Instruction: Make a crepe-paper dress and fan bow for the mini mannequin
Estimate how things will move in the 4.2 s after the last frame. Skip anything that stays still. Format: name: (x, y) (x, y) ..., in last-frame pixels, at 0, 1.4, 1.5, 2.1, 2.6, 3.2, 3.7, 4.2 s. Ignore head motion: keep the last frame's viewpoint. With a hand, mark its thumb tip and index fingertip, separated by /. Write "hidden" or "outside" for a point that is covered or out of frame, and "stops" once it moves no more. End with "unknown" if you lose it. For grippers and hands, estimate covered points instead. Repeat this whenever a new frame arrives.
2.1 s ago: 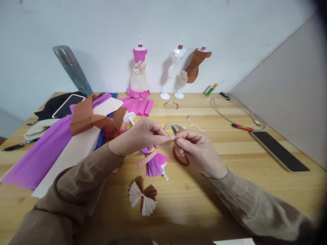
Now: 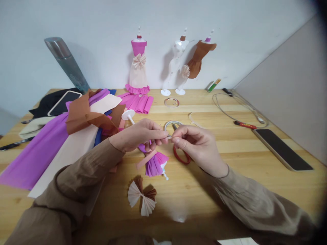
peach crepe-paper strip: (148, 157) (148, 157) (148, 157) (148, 157) (155, 146) (155, 150) (154, 148) (153, 145)
left hand: (170, 135)/(164, 145) (164, 142)/(161, 149) (165, 141)/(159, 148) (165, 143)/(164, 151) (152, 152)/(142, 155) (157, 146)/(158, 147) (158, 144)/(159, 144) (157, 131)/(156, 139)
right hand: (171, 137)/(174, 142) (172, 138)/(176, 143) (172, 138)/(176, 142) (174, 136)/(183, 142) (168, 156)/(178, 161) (156, 156)/(163, 160) (154, 154)/(157, 157) (155, 153)/(161, 157)

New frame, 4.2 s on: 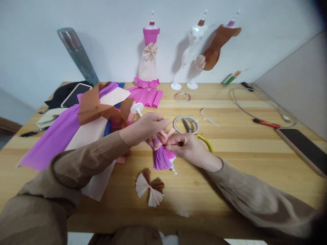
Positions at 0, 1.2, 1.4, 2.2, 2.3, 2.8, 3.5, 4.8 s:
left hand: (168, 124)/(166, 133) (159, 137)/(157, 147) (161, 138)/(157, 148) (160, 139)/(158, 147) (160, 139)/(157, 147) (160, 139)/(154, 147) (157, 145)/(149, 150) (156, 157)/(154, 161)
right hand: (164, 146)/(170, 152) (165, 146)/(171, 152) (166, 146)/(171, 152) (164, 145)/(168, 150) (164, 145)/(168, 150) (164, 146)/(170, 152) (164, 146)/(168, 151) (169, 143)/(169, 142)

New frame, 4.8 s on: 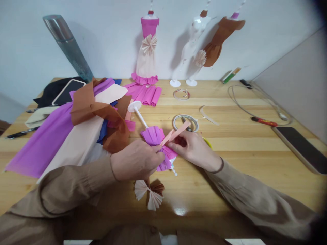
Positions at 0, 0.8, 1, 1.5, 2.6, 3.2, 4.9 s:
peach crepe-paper strip: (168, 139) (169, 139) (170, 139) (170, 138) (166, 143) (164, 149) (158, 148)
left hand: (155, 159)/(153, 162) (154, 159)/(152, 163) (156, 159)/(155, 161) (156, 160)/(155, 160) (153, 148)/(151, 156) (156, 144)/(154, 151) unknown
right hand: (168, 143)/(168, 142) (170, 141)/(168, 141) (166, 144)/(165, 146) (166, 142)/(168, 149) unknown

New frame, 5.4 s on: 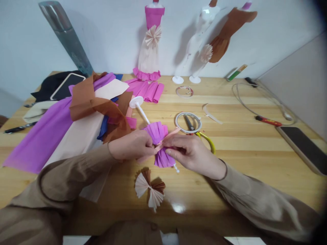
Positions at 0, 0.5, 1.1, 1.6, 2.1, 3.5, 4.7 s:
left hand: (159, 148)/(143, 152) (152, 142)/(144, 147) (160, 144)/(147, 147) (155, 143)/(146, 148) (156, 143)/(147, 150) (150, 147)/(151, 152) (146, 123)/(146, 127)

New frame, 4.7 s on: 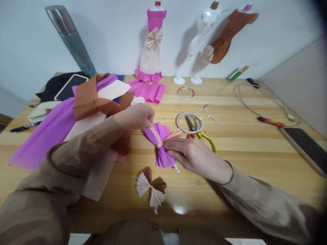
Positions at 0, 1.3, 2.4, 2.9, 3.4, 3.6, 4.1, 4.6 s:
peach crepe-paper strip: (159, 142) (160, 143) (159, 143) (158, 141) (158, 142) (163, 133) (159, 142) (159, 142)
left hand: (148, 123)/(147, 127) (159, 125)/(159, 128) (149, 136)/(139, 141) (150, 123)/(148, 126) (162, 129)/(163, 133) (153, 147)/(161, 148) (153, 142)/(161, 140) (153, 141)/(160, 140)
right hand: (170, 149)/(164, 151) (167, 152)/(164, 150) (167, 150)/(164, 151) (169, 150)/(161, 146) (168, 151)/(163, 150) (167, 151)/(164, 151) (169, 151)/(158, 145) (168, 151)/(159, 146)

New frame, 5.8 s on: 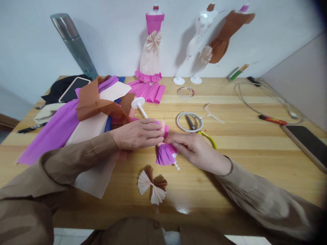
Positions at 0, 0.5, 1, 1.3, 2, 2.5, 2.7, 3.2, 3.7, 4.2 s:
white tape roll: (189, 122) (189, 122) (189, 122) (189, 122) (190, 121) (191, 120) (191, 122) (193, 109) (200, 103) (198, 108)
left hand: (157, 143)/(160, 145) (157, 121)/(156, 126) (168, 123)/(163, 136) (190, 135)/(179, 152) (201, 97)/(183, 135) (178, 119)/(182, 118) (175, 122)/(181, 121) (179, 118)/(180, 118) (192, 117)/(194, 116) (193, 119)/(187, 125)
right hand: (173, 141)/(164, 145) (173, 143)/(164, 145) (212, 113)/(210, 113) (203, 118)/(198, 115) (196, 130)/(190, 129) (202, 122)/(200, 125) (203, 123)/(202, 126) (239, 98)/(220, 98) (203, 117)/(200, 118) (199, 118)/(196, 122)

